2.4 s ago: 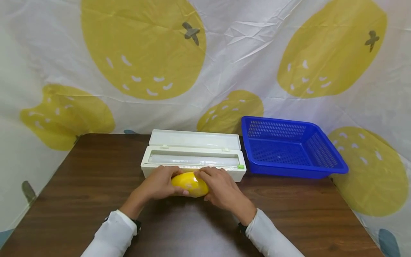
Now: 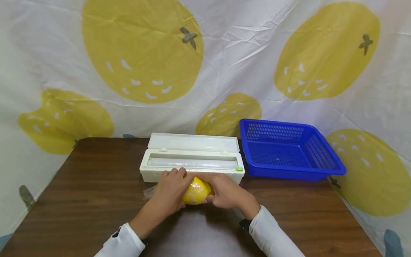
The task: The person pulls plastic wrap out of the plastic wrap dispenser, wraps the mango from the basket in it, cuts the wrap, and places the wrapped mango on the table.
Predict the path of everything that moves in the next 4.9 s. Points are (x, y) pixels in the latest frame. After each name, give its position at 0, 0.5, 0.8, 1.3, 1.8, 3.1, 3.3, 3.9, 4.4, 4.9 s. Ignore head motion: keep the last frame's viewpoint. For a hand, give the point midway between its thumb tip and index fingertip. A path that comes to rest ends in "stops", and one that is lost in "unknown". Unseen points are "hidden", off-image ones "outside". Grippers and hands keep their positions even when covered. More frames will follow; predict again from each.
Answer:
right hand: (195, 184) (196, 185) (199, 188) (200, 193) (198, 193) (197, 191) stops

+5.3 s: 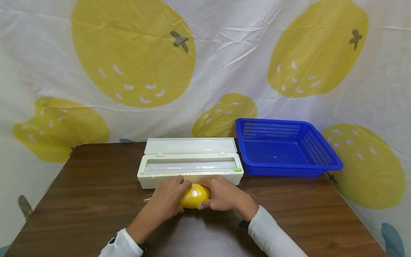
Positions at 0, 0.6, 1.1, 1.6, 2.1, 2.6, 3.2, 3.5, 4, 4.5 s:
right hand: (194, 193) (194, 189) (191, 190) (192, 187) stops

